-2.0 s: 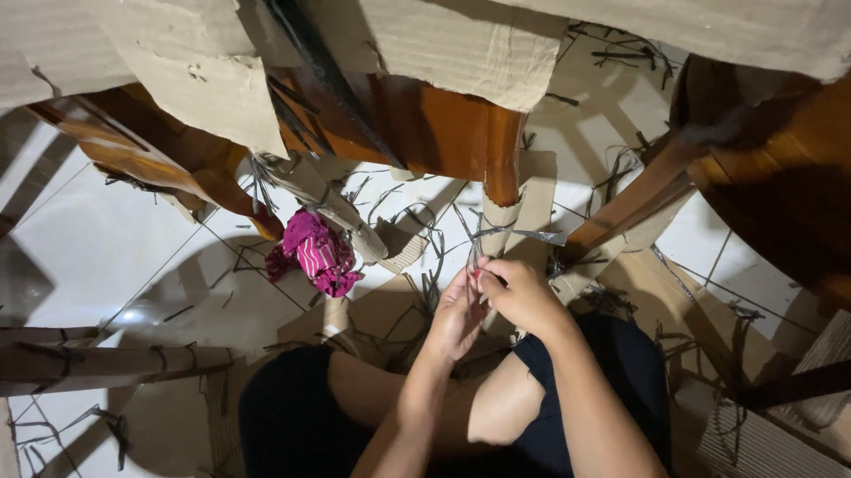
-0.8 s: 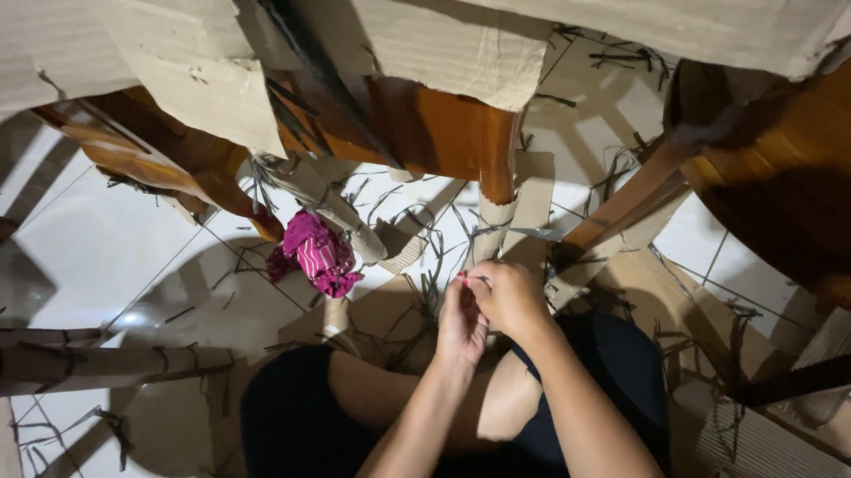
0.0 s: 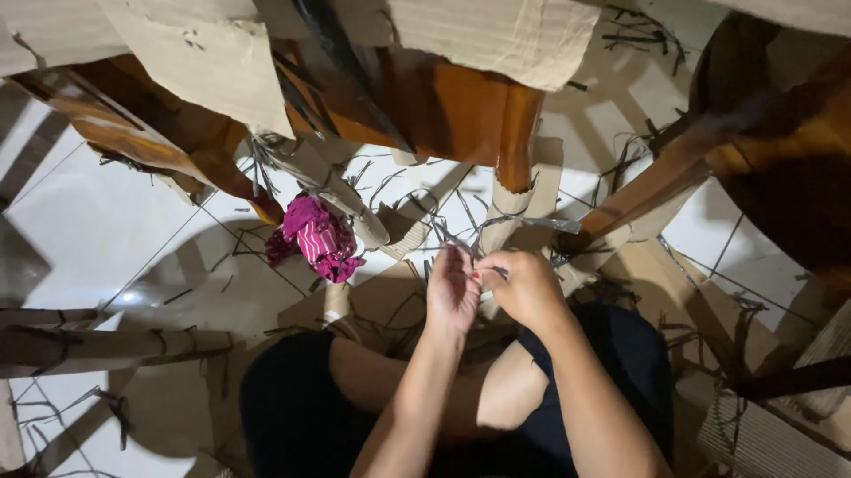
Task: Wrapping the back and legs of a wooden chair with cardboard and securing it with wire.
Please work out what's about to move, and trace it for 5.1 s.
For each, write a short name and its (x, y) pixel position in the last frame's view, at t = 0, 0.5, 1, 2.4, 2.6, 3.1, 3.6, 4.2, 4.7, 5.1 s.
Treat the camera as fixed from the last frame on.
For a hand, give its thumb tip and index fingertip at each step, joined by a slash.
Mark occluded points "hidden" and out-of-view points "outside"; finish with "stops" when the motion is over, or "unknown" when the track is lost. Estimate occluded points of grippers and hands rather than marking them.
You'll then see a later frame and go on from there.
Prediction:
gray plastic tying strip with a wide end: (476, 239) (480, 237) (482, 237) (485, 241) (498, 239) stops
left hand: (447, 244)/(457, 243) (463, 246)/(475, 244) (476, 253)/(469, 237) (438, 227)/(438, 224) (427, 223)/(425, 222) (482, 249)/(466, 222) (480, 234)/(483, 229) (473, 232)/(486, 237) (475, 228)/(487, 231) (485, 233)/(488, 243)
right hand: (481, 271)/(476, 268) (481, 271)/(474, 271) (479, 273)/(473, 271) (483, 269)/(491, 274) (535, 255)/(545, 271) (525, 243)/(531, 252) (527, 250)/(535, 258) (525, 250)/(532, 255) (524, 253)/(531, 257) (518, 257)/(527, 261)

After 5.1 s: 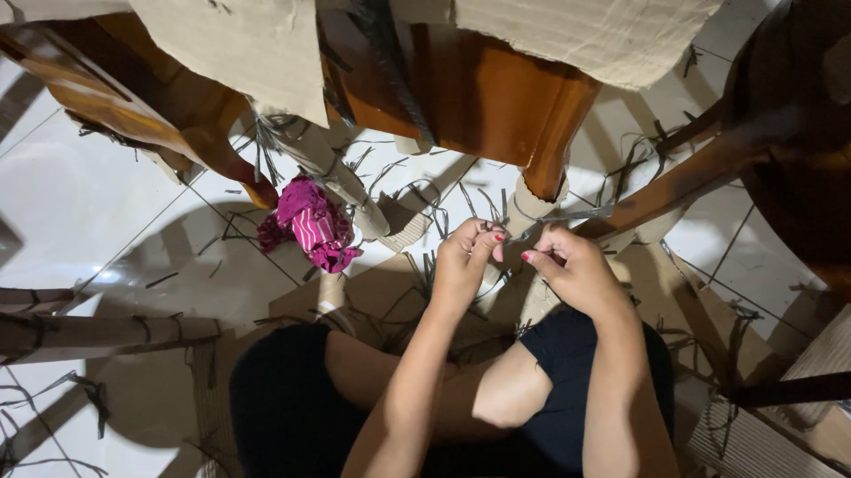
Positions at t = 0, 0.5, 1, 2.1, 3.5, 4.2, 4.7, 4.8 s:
left hand: (500, 229)/(503, 240) (503, 228)/(508, 233) (506, 246)/(504, 250) (487, 251)/(496, 256) (490, 229)/(491, 230) (483, 226)/(483, 227) (490, 231)/(488, 231) (494, 234)/(493, 230)
right hand: (529, 255)/(539, 259) (531, 255)/(541, 259) (491, 269)/(500, 281) (494, 247)/(495, 245) (502, 254)/(496, 252) (500, 254)/(496, 253) (501, 259)/(496, 253) (502, 261)/(498, 254)

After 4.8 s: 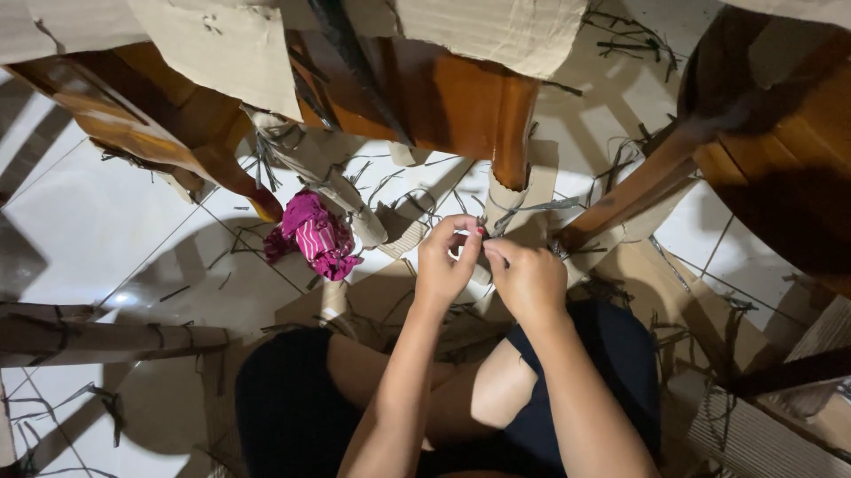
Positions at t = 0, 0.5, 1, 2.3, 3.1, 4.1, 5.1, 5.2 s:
gray plastic tying strip with a wide end: (493, 227) (497, 225) (496, 226) (492, 226) (508, 214) stops
thin dark gray tying strip: hidden hidden hidden hidden hidden (441, 290) (420, 279) (418, 274)
left hand: (479, 228)/(478, 226) (482, 245)/(479, 222) (480, 240)/(480, 227) (482, 242)/(459, 214) (444, 228)/(436, 207) (419, 312)/(416, 309) (416, 281)/(404, 263) (413, 279)/(408, 261)
right hand: (492, 257)/(487, 250) (499, 253)/(493, 246) (492, 250)/(490, 243) (493, 247)/(487, 241) (515, 259)/(519, 250) (438, 261)/(457, 265) (432, 267)/(434, 266) (430, 270)/(427, 263)

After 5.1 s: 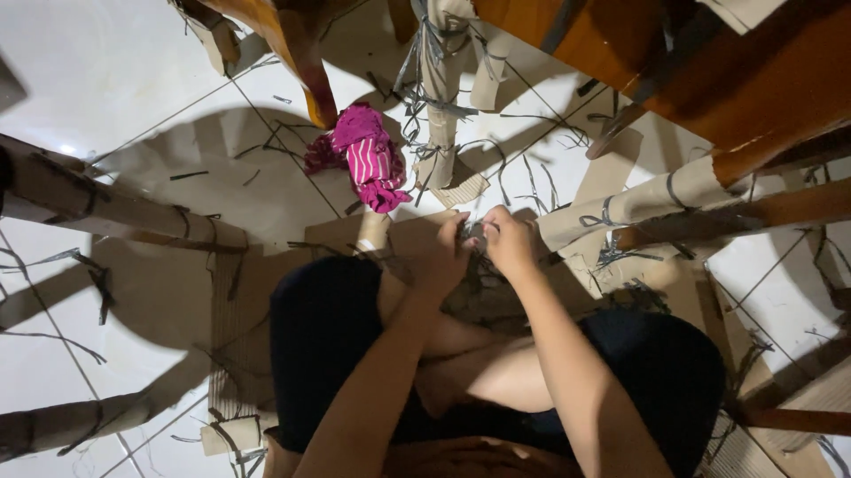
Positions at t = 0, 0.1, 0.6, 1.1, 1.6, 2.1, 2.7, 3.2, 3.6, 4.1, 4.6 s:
thin dark gray tying strip: (475, 236) (478, 231) (502, 238) (569, 258) (609, 242) (546, 256) (555, 257) (559, 265) (558, 255) (552, 258) (550, 254)
left hand: (476, 238)/(466, 215) (475, 236)/(474, 215) (448, 236)/(438, 221) (460, 252)/(478, 222) (520, 214)/(520, 198) (508, 181)/(521, 169) (547, 269)/(543, 273) (571, 261)/(574, 266) (557, 252)/(556, 244) (559, 255)/(557, 251) (558, 261)/(559, 257)
right hand: (486, 226)/(488, 226) (488, 230)/(488, 222) (553, 250)/(548, 246) (701, 278)/(681, 264) (678, 236)/(672, 223) (592, 233)/(596, 229) (564, 260)/(552, 262) (565, 271)/(553, 269) (555, 257)/(559, 254) (559, 253)/(561, 248) (551, 250)/(560, 248)

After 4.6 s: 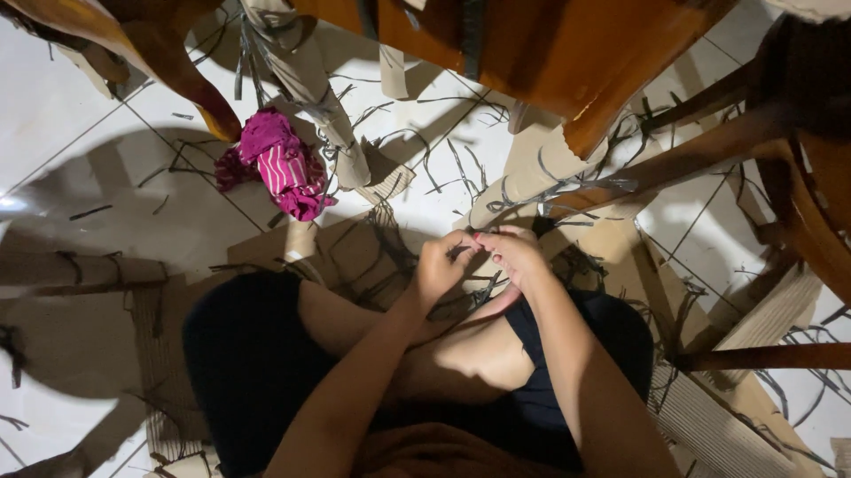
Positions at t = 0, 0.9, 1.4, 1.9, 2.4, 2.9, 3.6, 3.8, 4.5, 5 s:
thin dark gray tying strip: (473, 240) (479, 244) (478, 240) (478, 223) (482, 219) (488, 221) (481, 243) (478, 245) (489, 230) (493, 230)
left hand: (480, 247)/(479, 243) (470, 243)/(472, 240) (455, 226)/(456, 227) (433, 195)/(438, 197) (453, 216)/(452, 213) (464, 217)/(462, 217) (479, 222)/(476, 220) stops
right hand: (474, 237)/(486, 232) (497, 237)/(496, 238) (503, 254)/(494, 244) (530, 250)/(512, 252) (535, 243)/(518, 248) (512, 253)/(501, 243) (478, 252)/(482, 244) (475, 252)/(481, 245) (477, 245)/(493, 239) (505, 240)/(497, 223)

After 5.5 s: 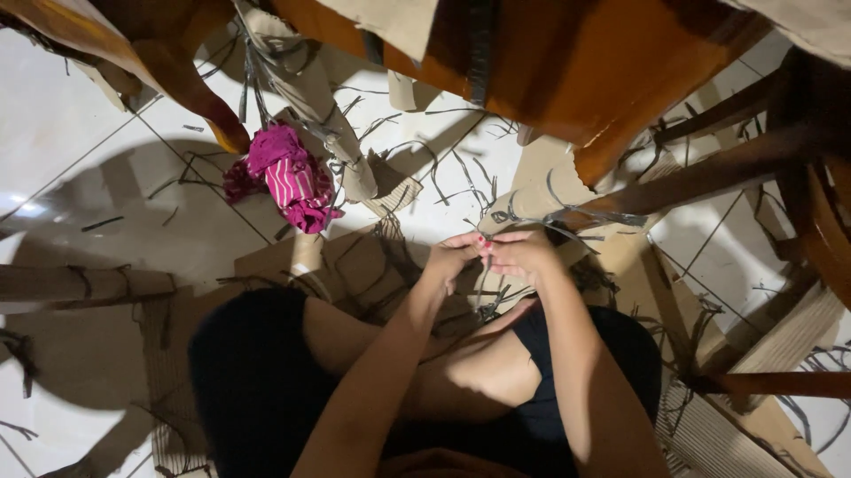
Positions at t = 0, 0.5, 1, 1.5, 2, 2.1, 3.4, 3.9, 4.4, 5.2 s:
thin dark gray tying strip: (487, 247) (481, 245) (481, 237) (479, 239) (482, 240) (481, 241) (480, 232) (490, 236) (484, 230) (484, 230)
left hand: (483, 240)/(479, 234) (482, 238)/(476, 236) (483, 236)/(473, 239) (478, 238)/(477, 241) (481, 241)/(478, 244) (480, 243)/(480, 244) (454, 225)/(458, 229) (397, 314)/(395, 309) (416, 308)/(414, 315) (427, 347)/(392, 341)
right hand: (484, 248)/(492, 238) (481, 256)/(488, 244) (480, 248)/(484, 245) (483, 241)/(491, 241) (484, 247)/(488, 239) (483, 248)/(486, 240) (505, 237)/(503, 232) (486, 276)/(489, 269) (419, 303)/(414, 275) (525, 265)/(532, 262)

